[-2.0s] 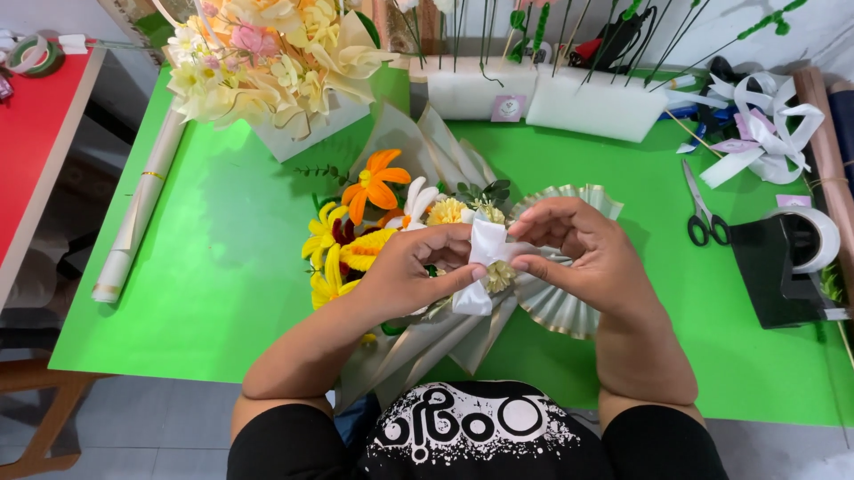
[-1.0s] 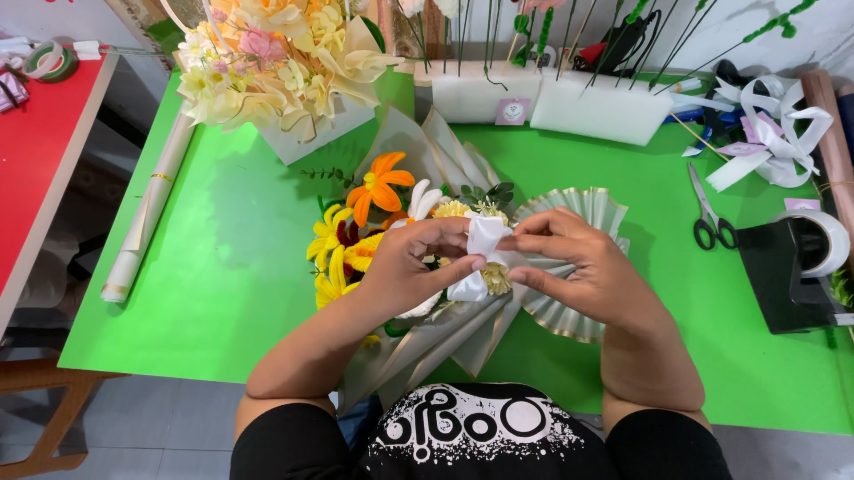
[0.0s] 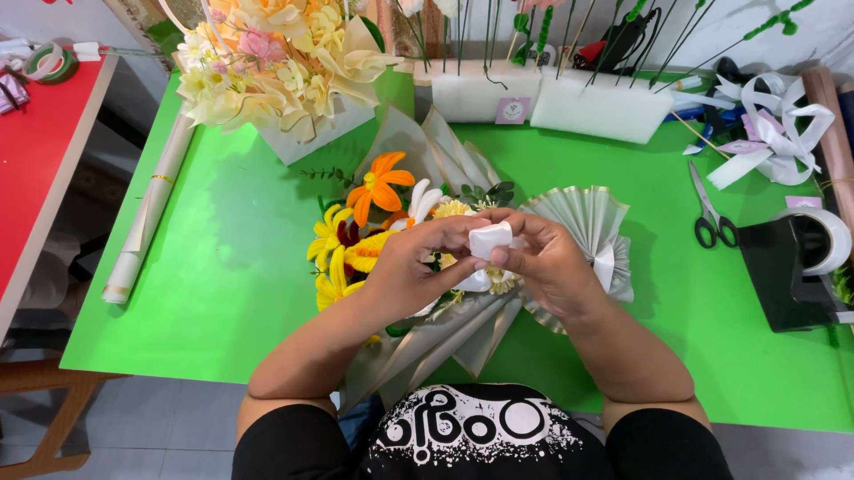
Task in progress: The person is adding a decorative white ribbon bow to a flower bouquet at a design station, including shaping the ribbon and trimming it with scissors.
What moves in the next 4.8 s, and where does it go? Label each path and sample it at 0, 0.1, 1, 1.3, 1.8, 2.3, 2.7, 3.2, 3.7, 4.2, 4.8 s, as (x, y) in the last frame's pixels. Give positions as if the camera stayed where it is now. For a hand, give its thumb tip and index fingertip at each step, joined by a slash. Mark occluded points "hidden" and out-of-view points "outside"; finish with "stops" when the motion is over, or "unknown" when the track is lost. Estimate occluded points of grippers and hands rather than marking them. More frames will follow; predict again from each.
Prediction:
white ribbon bow: (483, 253) (482, 256) (482, 258) (479, 256) (468, 244) (471, 244) (473, 249) (474, 252) (476, 256) (474, 256) (469, 254)
left hand: (482, 261)/(483, 219) (481, 263)/(482, 222) (481, 261)/(484, 226) (478, 258)/(480, 227) (468, 247)/(469, 221) (467, 250)/(466, 219) (476, 256)/(476, 215) (477, 256)/(480, 224) (477, 255)/(482, 225) (479, 261)/(481, 224) (473, 257)/(473, 225)

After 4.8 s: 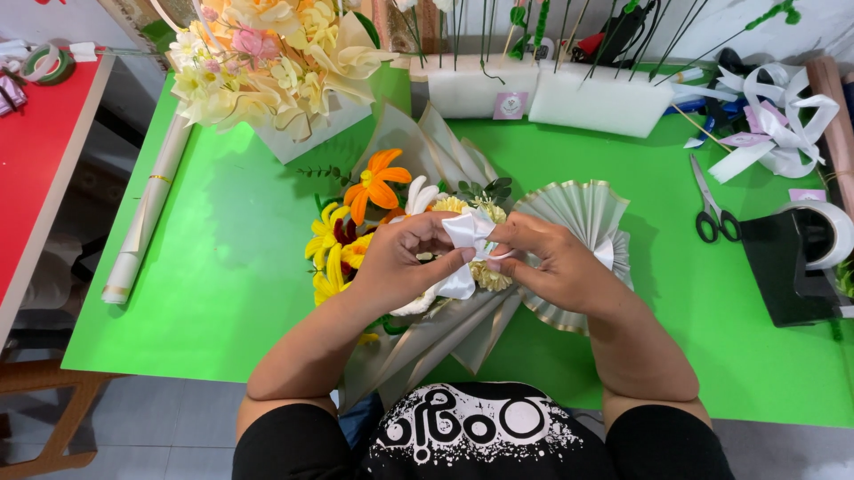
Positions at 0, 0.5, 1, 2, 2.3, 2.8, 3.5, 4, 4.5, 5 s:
white ribbon bow: (466, 251) (464, 250) (457, 240) (444, 230) (450, 231) (543, 286) (486, 313) (476, 290) (484, 299) (486, 291)
left hand: (469, 254)/(470, 222) (468, 257)/(471, 221) (463, 245)/(466, 220) (435, 231)/(430, 205) (438, 240)/(437, 209) (469, 321)/(499, 263) (492, 287)/(492, 269) (471, 272)/(466, 257) (482, 275)/(481, 260) (486, 278)/(483, 263)
right hand: (491, 262)/(476, 244) (488, 258)/(473, 245) (485, 254)/(476, 234) (532, 236)/(529, 224) (565, 229)/(564, 215) (577, 241)/(611, 206) (515, 275)/(535, 235) (489, 279)/(509, 247) (484, 271)/(499, 250) (490, 266)/(512, 250)

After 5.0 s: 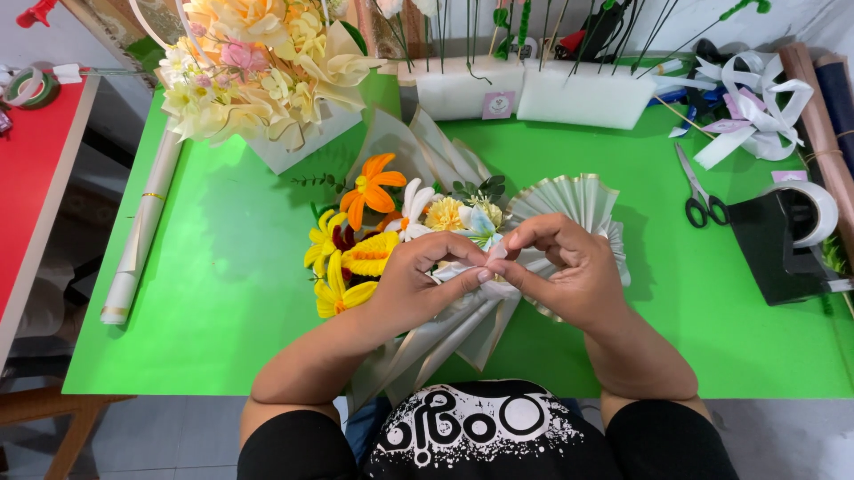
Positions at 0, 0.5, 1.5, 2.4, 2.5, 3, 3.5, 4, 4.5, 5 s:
white ribbon bow: (488, 288) (492, 312) (472, 303) (461, 309) (459, 309) (455, 305) (448, 303) (445, 302) (445, 299) (446, 308)
black-handled scissors: (699, 193) (699, 193) (699, 193) (699, 193) (699, 193) (702, 189) (703, 194) (569, 272) (501, 297) (499, 292)
left hand: (487, 275)/(484, 261) (494, 290)/(498, 277) (490, 282)/(491, 274) (476, 274)/(475, 276) (477, 275)/(473, 277) (471, 262)/(467, 264) (466, 253)/(463, 256) (465, 250)/(461, 248) (465, 249)/(458, 246) (470, 256)/(468, 252)
right hand: (490, 264)/(511, 246) (503, 279)/(528, 250) (497, 272)/(519, 235) (763, 129)/(752, 129) (777, 149)/(763, 155) (711, 218)/(709, 208) (714, 223)/(722, 211) (554, 324)/(550, 258) (496, 346)/(489, 291) (484, 333)/(490, 290)

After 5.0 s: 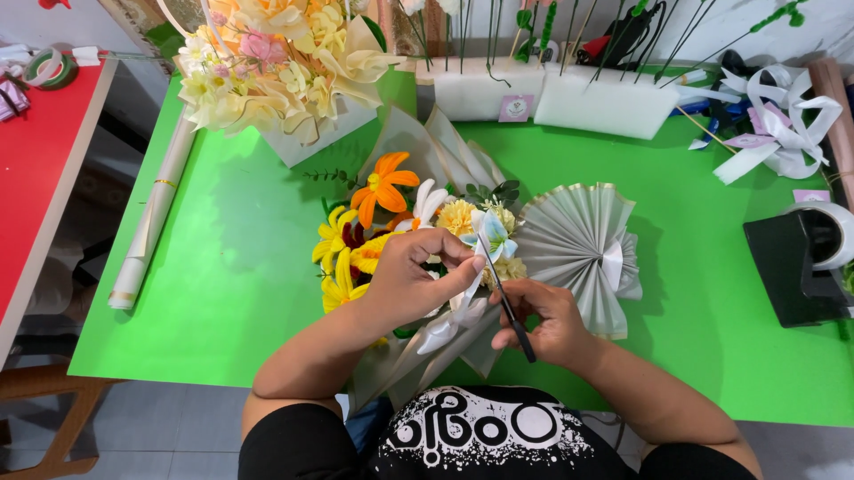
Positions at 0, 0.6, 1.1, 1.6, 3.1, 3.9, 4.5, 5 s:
left hand: (481, 265)/(478, 261) (481, 269)/(479, 263) (481, 270)/(481, 263) (481, 270)/(479, 264) (485, 285)/(484, 281) (492, 296)/(489, 291) stops
right hand: (490, 342)/(498, 299) (487, 336)/(496, 307) (487, 332)/(498, 311) (487, 329)/(499, 313) (505, 368)/(489, 316) (501, 360)/(489, 312) (500, 353)/(496, 313) (496, 361)/(487, 312)

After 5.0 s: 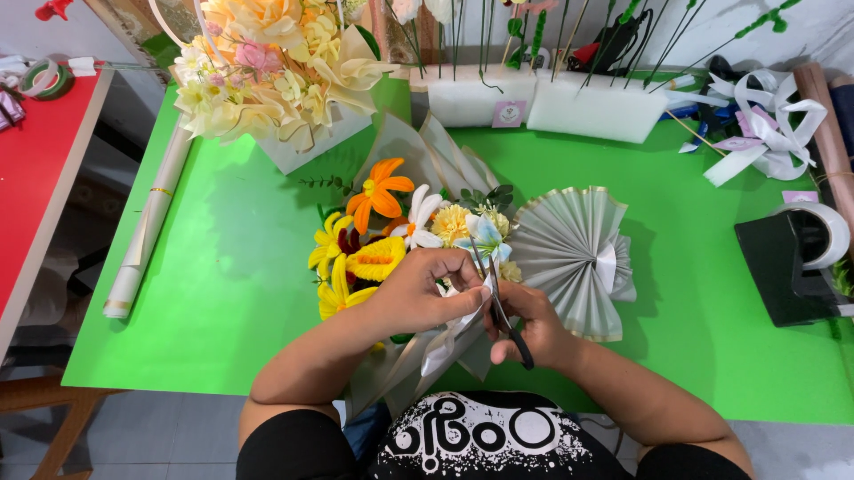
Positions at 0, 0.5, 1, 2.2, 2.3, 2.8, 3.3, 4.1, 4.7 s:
white ribbon bow: (448, 335) (446, 337) (447, 337) (459, 321) (462, 321) (469, 320) (470, 318) (468, 318) (454, 307)
black-handled scissors: (499, 309) (499, 308) (501, 308) (607, 255) (667, 237) (850, 205) (625, 243) outside (696, 233)
small white ribbon offcut: hidden hidden hidden (598, 199) (639, 201) (613, 254) (617, 257) outside hidden
left hand: (485, 297)/(482, 290) (486, 298)/(479, 293) (483, 298)/(478, 292) (481, 279)/(481, 274) (480, 278)/(481, 273) (483, 279)/(479, 279) (481, 279)/(476, 279) (482, 277)/(481, 277) (470, 262)/(487, 256)
right hand: (491, 362)/(482, 314) (489, 356)/(484, 317) (489, 350)/(489, 317) (581, 282)/(579, 265) (640, 255)/(630, 242) (811, 192)/(825, 190) (605, 264)/(615, 239) (853, 176)/outside (682, 249)/(715, 243)

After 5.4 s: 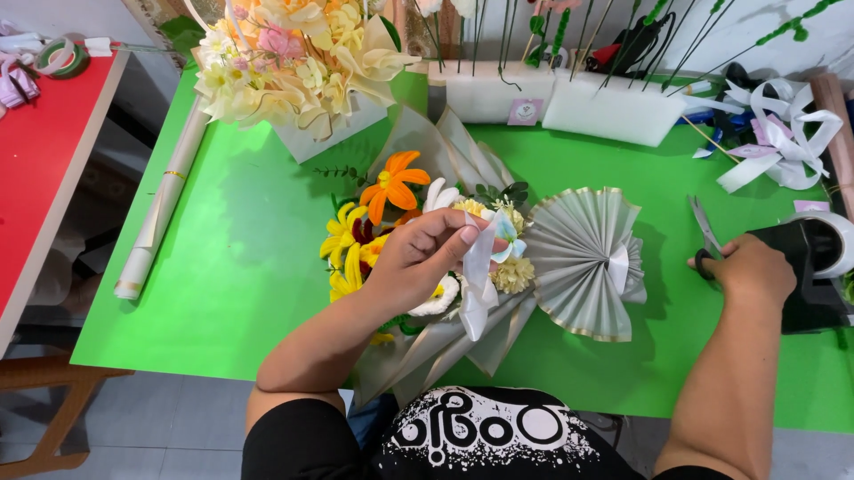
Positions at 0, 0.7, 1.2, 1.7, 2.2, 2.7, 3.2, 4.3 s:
white ribbon bow: (476, 287) (487, 274) (581, 281) (539, 284) (554, 275) (529, 290) (506, 238) (505, 251)
left hand: (470, 236)/(485, 237) (449, 213)/(470, 214) (441, 277)/(458, 305) (496, 264)/(495, 225) (506, 306)/(502, 215) (507, 289)/(511, 249) (486, 245)/(474, 230) (496, 254)/(498, 216)
right hand: (691, 261)/(722, 262) (482, 290)/(487, 265) (583, 271)/(575, 279) (535, 267)/(538, 285) (555, 252)/(558, 273) (531, 268)/(524, 291) (526, 283)/(575, 222) (535, 252)/(544, 241)

